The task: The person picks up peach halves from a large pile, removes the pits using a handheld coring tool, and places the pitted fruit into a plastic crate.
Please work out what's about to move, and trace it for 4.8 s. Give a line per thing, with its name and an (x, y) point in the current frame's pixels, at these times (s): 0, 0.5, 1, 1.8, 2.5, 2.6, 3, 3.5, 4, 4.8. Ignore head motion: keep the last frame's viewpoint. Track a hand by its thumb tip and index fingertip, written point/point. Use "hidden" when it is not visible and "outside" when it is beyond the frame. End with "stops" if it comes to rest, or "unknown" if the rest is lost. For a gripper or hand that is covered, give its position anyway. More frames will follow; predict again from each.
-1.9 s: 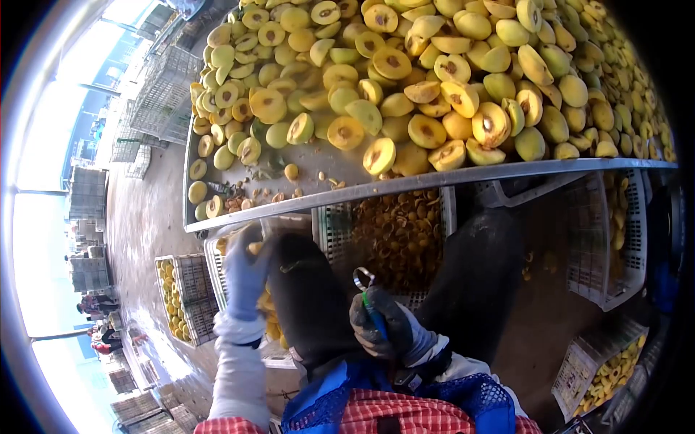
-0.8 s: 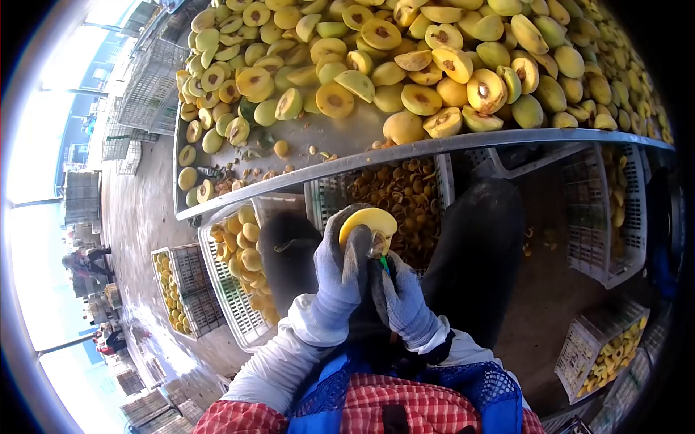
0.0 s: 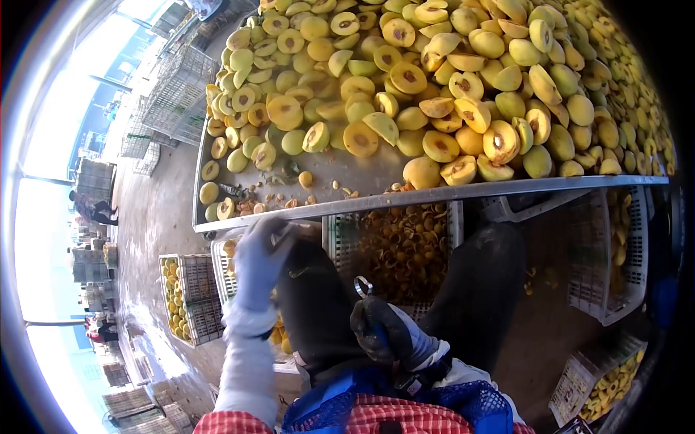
coring tool with blue-green handle: (369, 304) (395, 274) (398, 289) (352, 331) (327, 319) (334, 313) (393, 276) (395, 272) (404, 260) (385, 299)
yellow peach half: (361, 139) (367, 165) (386, 266) (350, 300) hidden hidden hidden hidden hidden hidden
yellow peach half: hidden hidden hidden hidden hidden hidden hidden (414, 158) (343, 222) (365, 281)
left hand: (297, 231)/(284, 223) (377, 170)/(353, 146) (373, 250)/(381, 243) (345, 293)/(346, 281) (234, 261)/(256, 246) (272, 235)/(284, 218) (477, 115)/(464, 79) (415, 162)/(417, 131) (345, 198)/(358, 188) (356, 276)/(357, 255)
right hand: (373, 299)/(362, 327) (392, 276)/(382, 293) (387, 293)/(389, 282) (359, 314)/(354, 343) (323, 333)/(313, 321) (323, 340)/(315, 327) (383, 274)/(369, 275) (386, 267)/(376, 270) (393, 266)/(377, 260) (375, 306)/(381, 293)

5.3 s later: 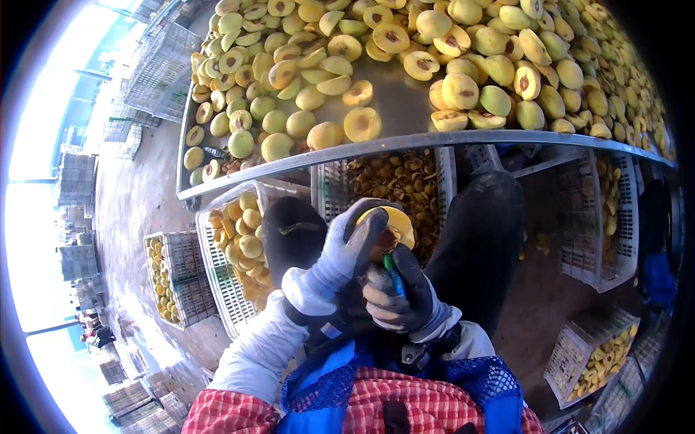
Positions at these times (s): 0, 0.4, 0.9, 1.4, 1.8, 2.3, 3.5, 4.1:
coring tool with blue-green handle: (389, 261) (363, 268) (356, 244) (402, 197) (389, 221) (388, 250) (390, 207) (386, 221)
yellow peach half: (388, 229) (360, 237) hidden hidden hidden hidden hidden hidden
yellow peach half: (326, 136) (326, 136) (326, 136) (353, 154) (364, 202) (380, 221) hidden hidden
yellow-green peach half: (277, 146) (277, 146) (277, 146) (277, 146) (277, 146) (277, 146) (291, 127) (366, 191)
left hand: (385, 215)/(394, 215) (351, 226)/(356, 221) (291, 175)/(275, 164) (346, 155)/(356, 127) (363, 189)/(363, 173) (360, 201)/(386, 204) (308, 141)/(291, 119) (363, 188)/(362, 173)
right hand: (402, 247)/(384, 283) (373, 250)/(370, 286) (360, 244)/(338, 250) (394, 209)/(386, 212) (382, 229)/(383, 225) (399, 245)/(387, 270) (381, 218)/(381, 214) (378, 227)/(381, 217)

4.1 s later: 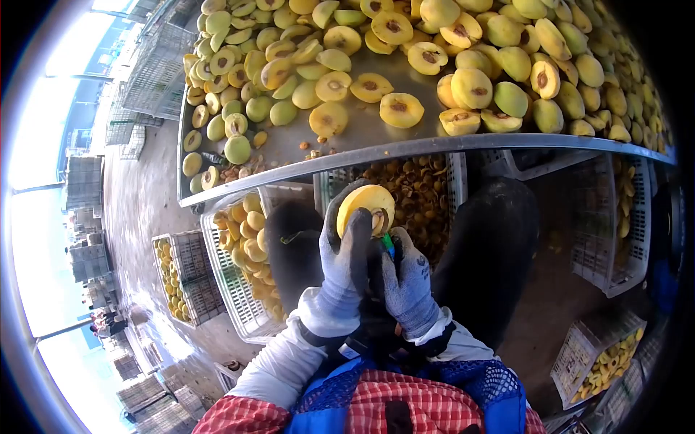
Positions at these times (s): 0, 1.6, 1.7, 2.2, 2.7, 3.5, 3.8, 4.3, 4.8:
coring tool with blue-green handle: (388, 242) (400, 272) (404, 271) (403, 289) (381, 291) (380, 255) (387, 242) (378, 275) (388, 279)
yellow-green peach half: (366, 210) (385, 248) (385, 249) (397, 261) (277, 255) hidden hidden hidden hidden
greenish peach half: (238, 150) (238, 150) (238, 150) (238, 150) (238, 150) (256, 142) (330, 220) (354, 249) (362, 254)
left hand: (361, 213)/(361, 190) (388, 251)/(384, 228) (390, 253)/(382, 225) (406, 264)/(411, 242) (286, 259)/(267, 242) (266, 149)/(249, 134) (320, 224)/(322, 198) (343, 244)/(338, 222) (345, 253)/(348, 228)
right hand: (379, 250)/(383, 237) (383, 287)/(387, 267) (384, 287)/(389, 264) (394, 297)/(383, 304) (395, 279)/(380, 311) (376, 249)/(361, 274) (380, 259)/(369, 251) (369, 283)/(369, 270) (379, 287)/(374, 266)

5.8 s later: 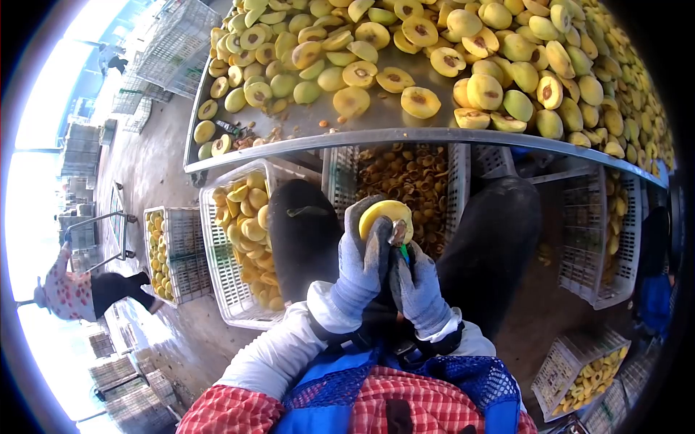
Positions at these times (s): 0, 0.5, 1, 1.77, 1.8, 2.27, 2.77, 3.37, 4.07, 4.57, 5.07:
coring tool with blue-green handle: (403, 251) (409, 252) (394, 276) (397, 276) (397, 276) (387, 272) (393, 261) (367, 251) (377, 234) (407, 198) (380, 235)
greenish peach half: (386, 224) (391, 227) (385, 227) (387, 238) (387, 239) (379, 236) (231, 228) hidden hidden hidden hidden
yellow peach half: (351, 102) (351, 102) (351, 102) (351, 102) (351, 102) (351, 102) (351, 102) (351, 102) (356, 101) (391, 174) (385, 212)
left hand: (382, 223)/(375, 199) (389, 223)/(390, 218) (400, 226)/(393, 200) (403, 243)/(402, 220) (402, 243)/(402, 220) (397, 234)/(401, 223) (244, 221)/(239, 217) (265, 269)/(252, 256) (359, 102)/(343, 84) (388, 146)/(394, 144) (376, 189)/(392, 190)
right hand: (391, 256)/(393, 246) (394, 260)/(389, 254) (394, 252)/(380, 279) (402, 257)/(391, 284) (402, 257)/(391, 284) (397, 255)/(390, 284) (406, 250)/(389, 281) (369, 236)/(359, 259) (378, 234)/(363, 247) (398, 203)/(405, 197) (386, 238)/(368, 268)

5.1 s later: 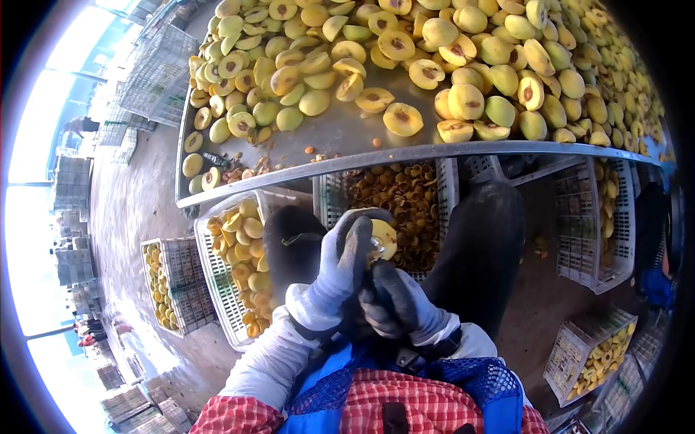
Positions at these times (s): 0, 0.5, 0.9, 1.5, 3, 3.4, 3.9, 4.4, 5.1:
coring tool with blue-green handle: (375, 264) (374, 258) (385, 228) (393, 228) (397, 263) (398, 280) (377, 258) (390, 230) (386, 275)
yellow peach half: (378, 239) (229, 238) hidden hidden hidden hidden hidden hidden hidden
yellow peach half: hidden hidden hidden (290, 118) (384, 237) (403, 245) hidden hidden hidden
yellow peach half: hidden hidden hidden (295, 150) (295, 150) (295, 150) (295, 150) (332, 175) (376, 246)
left hand: (366, 220)/(382, 217) (238, 233)/(226, 226) (310, 46)/(287, 33) (305, 117)/(294, 106) (370, 225)/(376, 216) (400, 235)/(407, 230) (253, 203)/(236, 191) (329, 176)/(330, 163) (370, 233)/(375, 232)
right hand: (381, 266)/(367, 295) (385, 255)/(357, 276) (383, 231)/(370, 240) (393, 231)/(376, 241) (385, 269)/(390, 261) (411, 267)/(393, 301) (386, 250)/(364, 275) (380, 236)/(378, 235) (390, 275)/(380, 295)

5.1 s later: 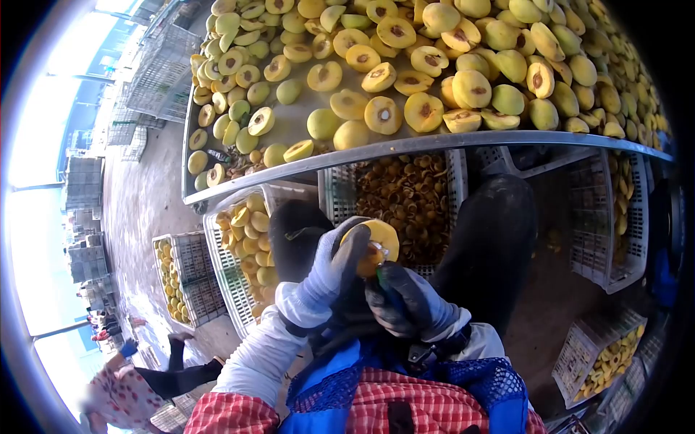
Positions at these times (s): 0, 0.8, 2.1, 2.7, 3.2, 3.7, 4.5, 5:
coring tool with blue-green handle: (382, 275) (388, 225) (384, 262) (382, 225) (378, 252) (369, 291) (385, 217) (380, 248)
yellow-green peach half: (299, 151) (311, 139) (268, 233) hidden hidden hidden hidden hidden
greenish peach half: (276, 155) (276, 155) (276, 155) (286, 141) (364, 226) (368, 258) hidden hidden
pale yellow-green peach half: (261, 122) (261, 122) (261, 122) (261, 122) (261, 122) (261, 122) (322, 162) (365, 219)
left hand: (367, 230)/(375, 229) (319, 146)/(303, 130) (257, 221)/(258, 210) (296, 152)/(285, 133) (349, 209)/(358, 196) (343, 235)/(363, 229) (323, 162)/(313, 145) (359, 204)/(362, 192)
right hand: (386, 275)/(375, 296) (390, 227)/(374, 247) (394, 251)/(374, 283) (386, 226)/(370, 245) (370, 260)/(369, 242) (377, 285)/(361, 307) (380, 220)/(373, 222) (369, 257)/(376, 247)

